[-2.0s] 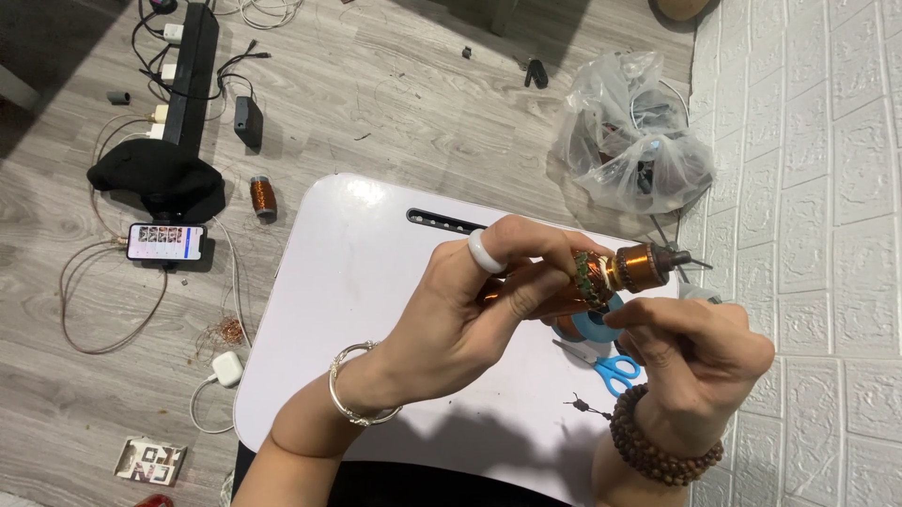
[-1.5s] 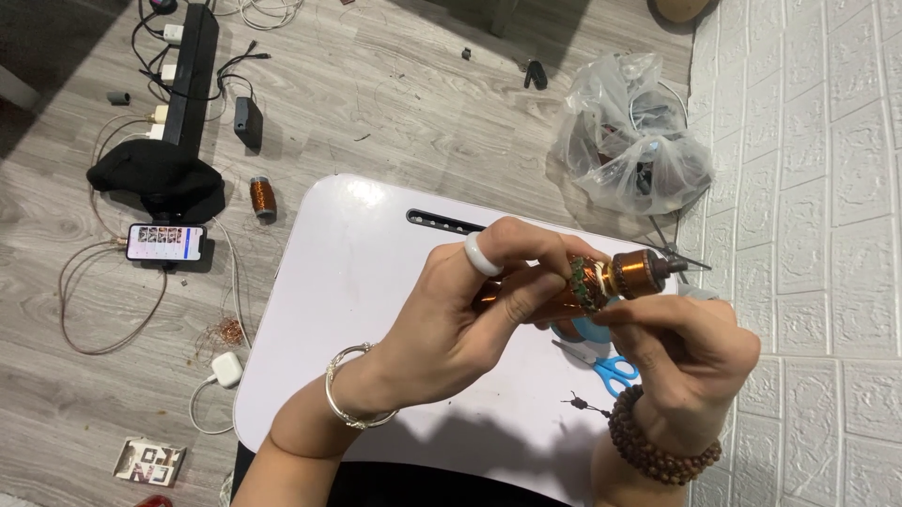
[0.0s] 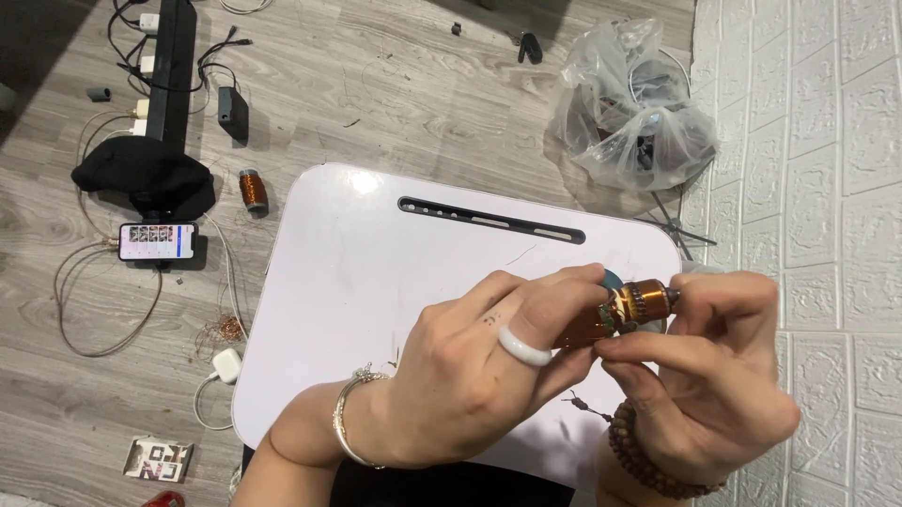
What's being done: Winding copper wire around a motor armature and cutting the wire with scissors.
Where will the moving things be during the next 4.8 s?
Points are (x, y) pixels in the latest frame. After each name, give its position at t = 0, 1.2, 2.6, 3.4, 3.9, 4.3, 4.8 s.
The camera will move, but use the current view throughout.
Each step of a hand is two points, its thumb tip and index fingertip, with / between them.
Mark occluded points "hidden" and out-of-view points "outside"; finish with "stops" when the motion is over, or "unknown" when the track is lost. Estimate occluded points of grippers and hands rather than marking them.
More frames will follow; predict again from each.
copper-wound motor armature: (592, 318) (573, 315) (584, 323) (580, 312) (566, 304) (575, 315) (590, 311)
left hand: (597, 332)/(591, 291) (592, 328)/(570, 276) (586, 328)/(580, 289) (562, 336)/(568, 303) (577, 322)/(556, 273) (577, 326)/(562, 288) (570, 325)/(580, 297)
right hand: (615, 353)/(618, 333) (608, 359)/(606, 344) (600, 344)/(626, 336) (600, 339)/(621, 333) (594, 342)/(615, 328) (592, 342)/(610, 336) (586, 352)/(607, 339)

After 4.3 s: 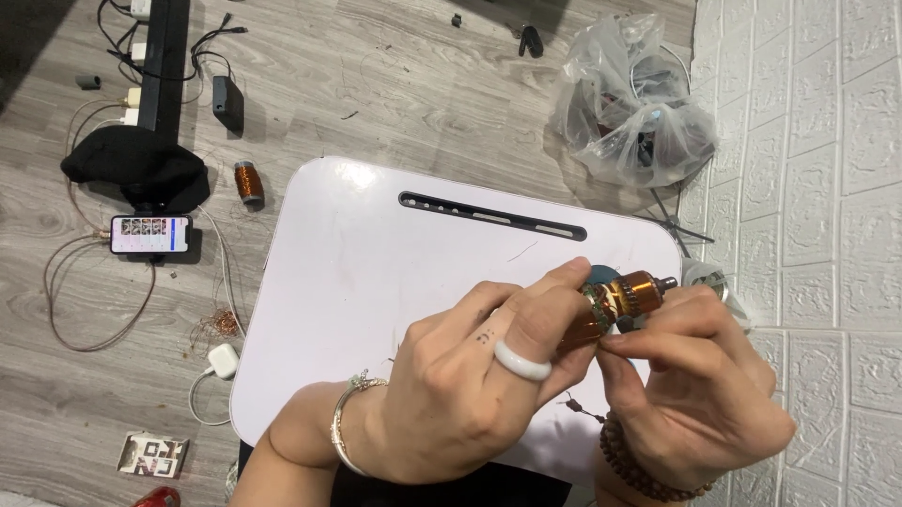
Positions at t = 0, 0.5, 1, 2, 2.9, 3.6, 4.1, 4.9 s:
left hand: (591, 325)/(576, 286) (584, 324)/(594, 296) (596, 326)/(588, 290) (599, 320)/(574, 264) (585, 351)/(577, 320) (577, 339)/(574, 334) (583, 330)/(577, 318) (604, 356)/(572, 350)
right hand: (601, 341)/(620, 334) (594, 350)/(616, 337) (602, 328)/(619, 338) (600, 330)/(634, 324) (593, 364)/(602, 355) (592, 362)/(607, 347) (599, 339)/(615, 335) (604, 343)/(626, 349)

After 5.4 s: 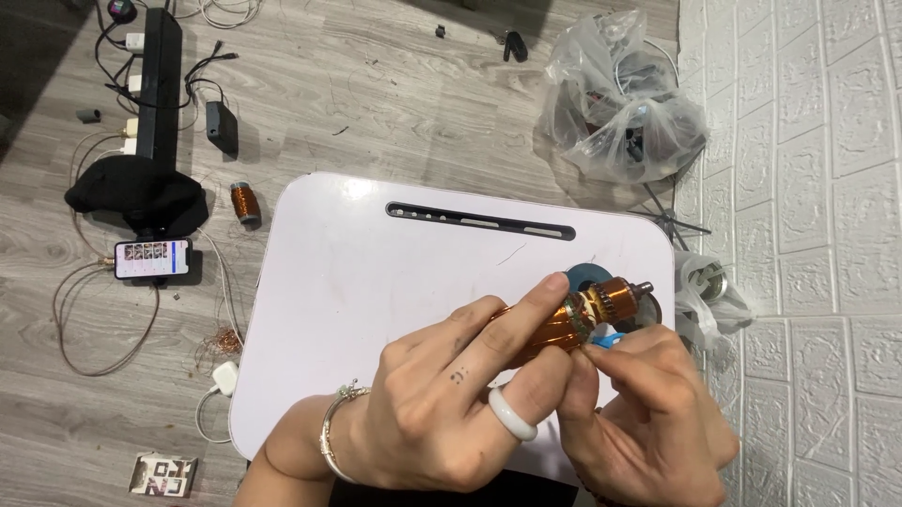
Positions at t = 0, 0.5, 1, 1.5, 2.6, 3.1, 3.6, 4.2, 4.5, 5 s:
copper-wound motor armature: (562, 323) (558, 320) (557, 326) (556, 325) (562, 330) (563, 333) (553, 347) (519, 399) (511, 394) (512, 395)
left hand: (562, 363)/(545, 355) (558, 339)/(544, 337) (560, 342)/(550, 340) (553, 339)/(541, 345) (568, 347)/(556, 337) (571, 354)/(544, 350) (529, 350)/(531, 358) (524, 416)/(525, 373) (517, 416)/(504, 373) (522, 420)/(495, 375)
right hand: (582, 350)/(595, 344) (580, 332)/(595, 333) (582, 346)/(605, 335) (577, 340)/(603, 336) (573, 347)/(597, 339) (575, 363)/(597, 345) (563, 353)/(574, 332) (556, 394)/(545, 393) (558, 400)/(539, 396) (550, 400)/(537, 398)

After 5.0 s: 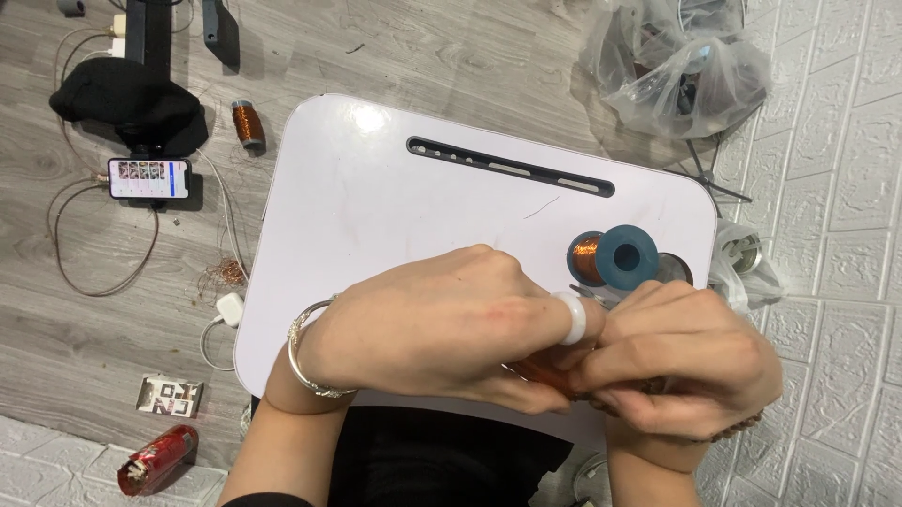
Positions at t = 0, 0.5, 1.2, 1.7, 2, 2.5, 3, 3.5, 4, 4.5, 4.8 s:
copper-wound motor armature: (547, 373) (554, 367) (547, 363) (548, 357) (542, 357) (550, 367) (561, 369) (561, 365) (559, 360) (579, 348) (609, 304)
left hand: (556, 401)/(530, 350) (559, 399)/(540, 351) (562, 403)/(563, 323) (559, 393)/(557, 312) (551, 387)/(551, 313) (545, 389)/(552, 333) (561, 393)/(565, 332) (557, 384)/(576, 322) (561, 384)/(561, 318) (574, 367)/(570, 342) (635, 348)/(642, 283)
right hand: (595, 386)/(576, 380) (587, 378)/(590, 378) (588, 375)/(587, 357) (589, 378)/(597, 366) (583, 369)/(589, 360) (591, 392)/(590, 365) (600, 381)/(609, 366) (591, 376)/(595, 373) (584, 387)/(593, 369) (639, 333)/(659, 320) (618, 356)/(664, 264)

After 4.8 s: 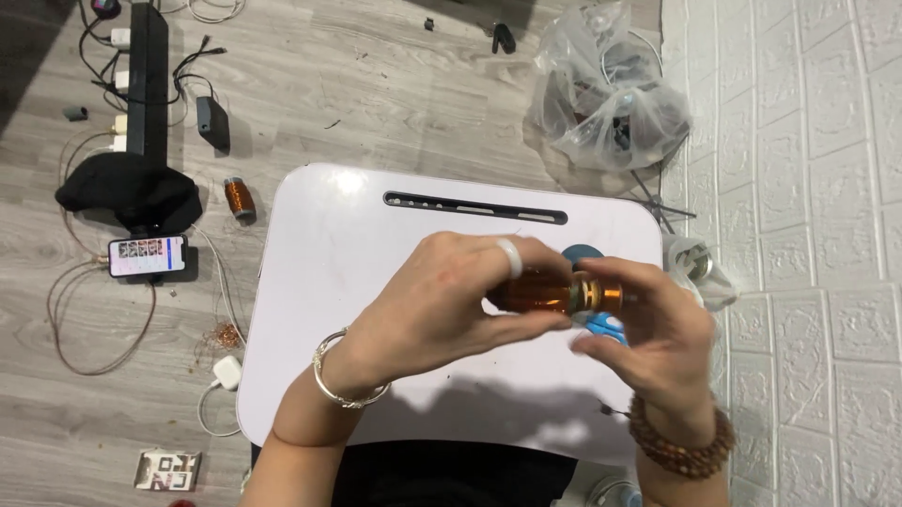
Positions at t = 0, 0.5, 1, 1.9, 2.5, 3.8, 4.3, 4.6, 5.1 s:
copper-wound motor armature: (543, 293) (559, 256) (547, 248) (535, 230) (514, 222) (454, 255) (454, 273) stops
thin copper wire strand: hidden hidden hidden hidden hidden hidden (479, 271) (480, 267) (464, 259)
left hand: (567, 325)/(564, 273) (564, 254)/(574, 236) (542, 228)/(557, 220) (532, 189)/(538, 188) (520, 174)/(521, 169) (449, 212)/(451, 216) (444, 229)/(448, 232) stops
right hand: (571, 346)/(594, 264) (573, 283)/(593, 228) (584, 266)/(604, 258) (589, 225)/(590, 233) (548, 232)/(546, 198) (482, 252)/(477, 256) (483, 271)/(485, 285) (488, 272)/(492, 287) (461, 270)/(464, 241)

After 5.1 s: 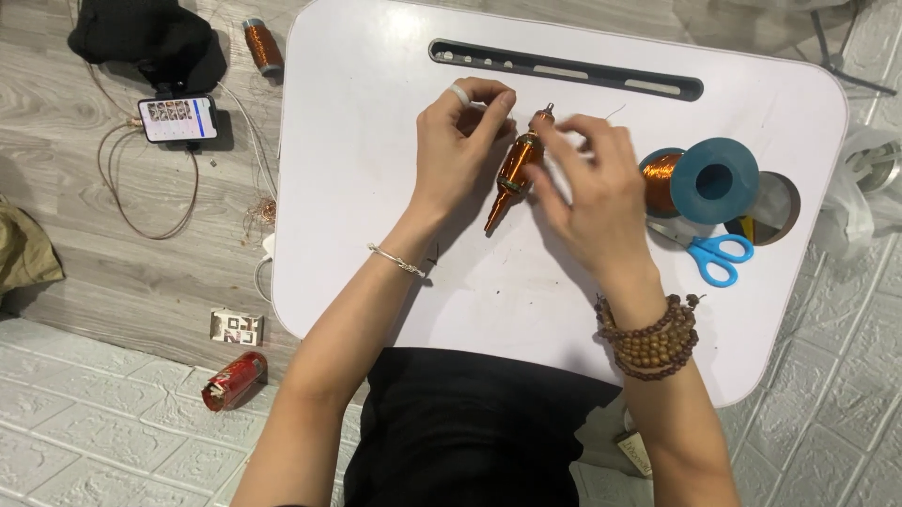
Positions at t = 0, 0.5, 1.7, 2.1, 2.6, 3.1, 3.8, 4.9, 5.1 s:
copper-wound motor armature: (517, 166) (522, 183) (488, 197) (499, 192) (520, 186) stops
blue-handled scissors: (700, 248) (700, 248) (700, 248) (676, 227) (706, 274) (681, 286) (585, 191) (634, 225) (621, 236)
thin copper wire strand: (534, 147) (511, 134) (515, 205) (557, 250) (574, 250) (574, 245) (566, 228) (575, 245) (575, 245)
left hand: (512, 97)/(511, 105) (505, 92)/(505, 100) (500, 205)/(484, 190) (501, 184)/(503, 174) (544, 148)/(540, 163) (552, 141)/(549, 154) (542, 118)/(555, 121) (542, 170)/(539, 168) (530, 201)/(525, 188)
right hand: (527, 162)/(537, 118) (524, 172)/(521, 147) (515, 206)/(524, 205) (704, 254)/(707, 224) (726, 301)/(737, 284) (690, 320)/(693, 306) (595, 232)/(635, 227) (636, 255)/(662, 268) (632, 267)/(656, 272)

